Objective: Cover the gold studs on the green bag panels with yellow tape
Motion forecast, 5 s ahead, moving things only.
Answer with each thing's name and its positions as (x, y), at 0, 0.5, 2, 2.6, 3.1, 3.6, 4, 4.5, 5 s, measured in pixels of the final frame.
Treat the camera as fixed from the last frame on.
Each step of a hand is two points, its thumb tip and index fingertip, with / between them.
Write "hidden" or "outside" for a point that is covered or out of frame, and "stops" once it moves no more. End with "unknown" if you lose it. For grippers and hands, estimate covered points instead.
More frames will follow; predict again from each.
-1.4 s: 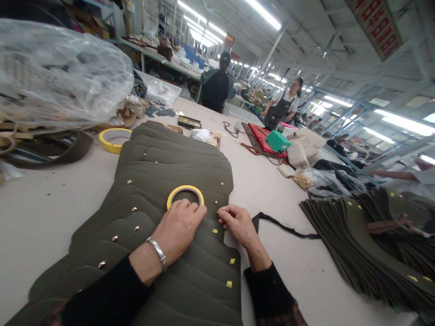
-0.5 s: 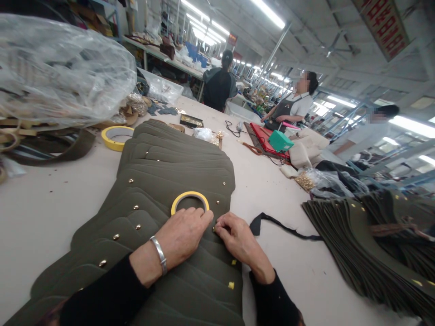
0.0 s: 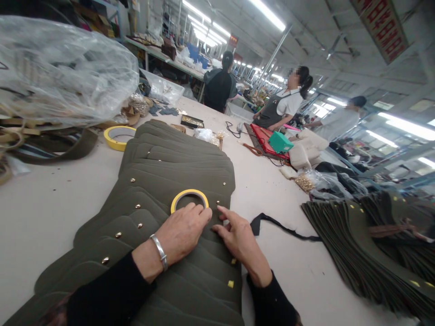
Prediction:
yellow tape roll: (190, 206) (190, 207) (193, 210) (190, 207) (189, 208) (188, 207) (192, 205) (199, 210) (195, 211)
left hand: (204, 221)/(206, 225) (198, 222)/(207, 226) (207, 220)/(211, 228) (199, 224)/(205, 229) (198, 224)/(205, 229) (198, 221)/(203, 224) (207, 220)/(209, 224) (212, 221)/(222, 206) (208, 221)/(212, 228)
right hand: (219, 225)/(217, 213) (218, 230)/(213, 232) (222, 224)/(216, 226) (222, 211)/(219, 215) (220, 211)/(220, 206) (219, 216)/(214, 219) (218, 224)/(218, 234) (222, 223)/(215, 220) (223, 224)/(216, 227)

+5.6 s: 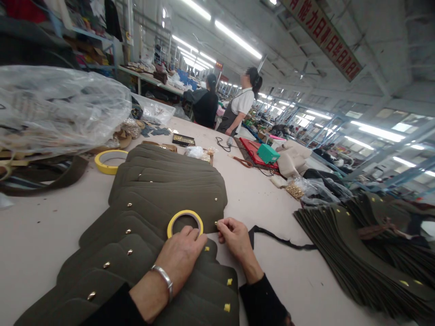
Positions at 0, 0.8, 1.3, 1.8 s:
right hand: (219, 222)/(217, 228) (221, 226)/(215, 227) (218, 223)/(211, 226) (215, 245)/(210, 245)

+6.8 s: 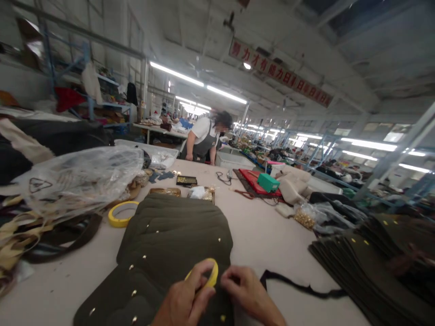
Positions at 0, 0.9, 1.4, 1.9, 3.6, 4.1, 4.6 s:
yellow tape roll: (202, 275) (190, 280) hidden hidden hidden hidden (193, 265)
right hand: (222, 281)/(219, 284) (214, 291)/(206, 295) unknown

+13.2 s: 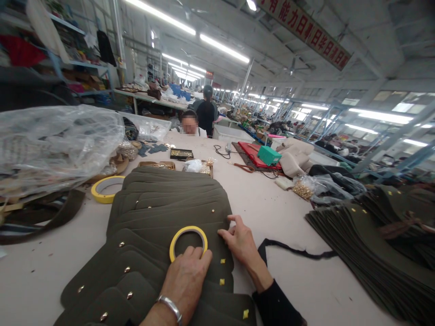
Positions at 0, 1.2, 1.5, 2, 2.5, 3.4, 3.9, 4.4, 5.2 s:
yellow tape roll: (188, 246) (188, 240) (188, 240) (184, 242) (182, 244) (182, 248) (183, 246) (187, 233) (182, 239)
left hand: (196, 263)/(206, 266) (206, 254)/(212, 232) (205, 253)/(209, 230) unknown
right hand: (223, 229)/(225, 221) (218, 244)/(210, 242) (212, 251)/(206, 251) (213, 250)/(207, 254) (227, 228)/(227, 232) (226, 232)/(225, 233) (220, 235)/(213, 237) (222, 240)/(215, 243) (212, 246)/(205, 250)

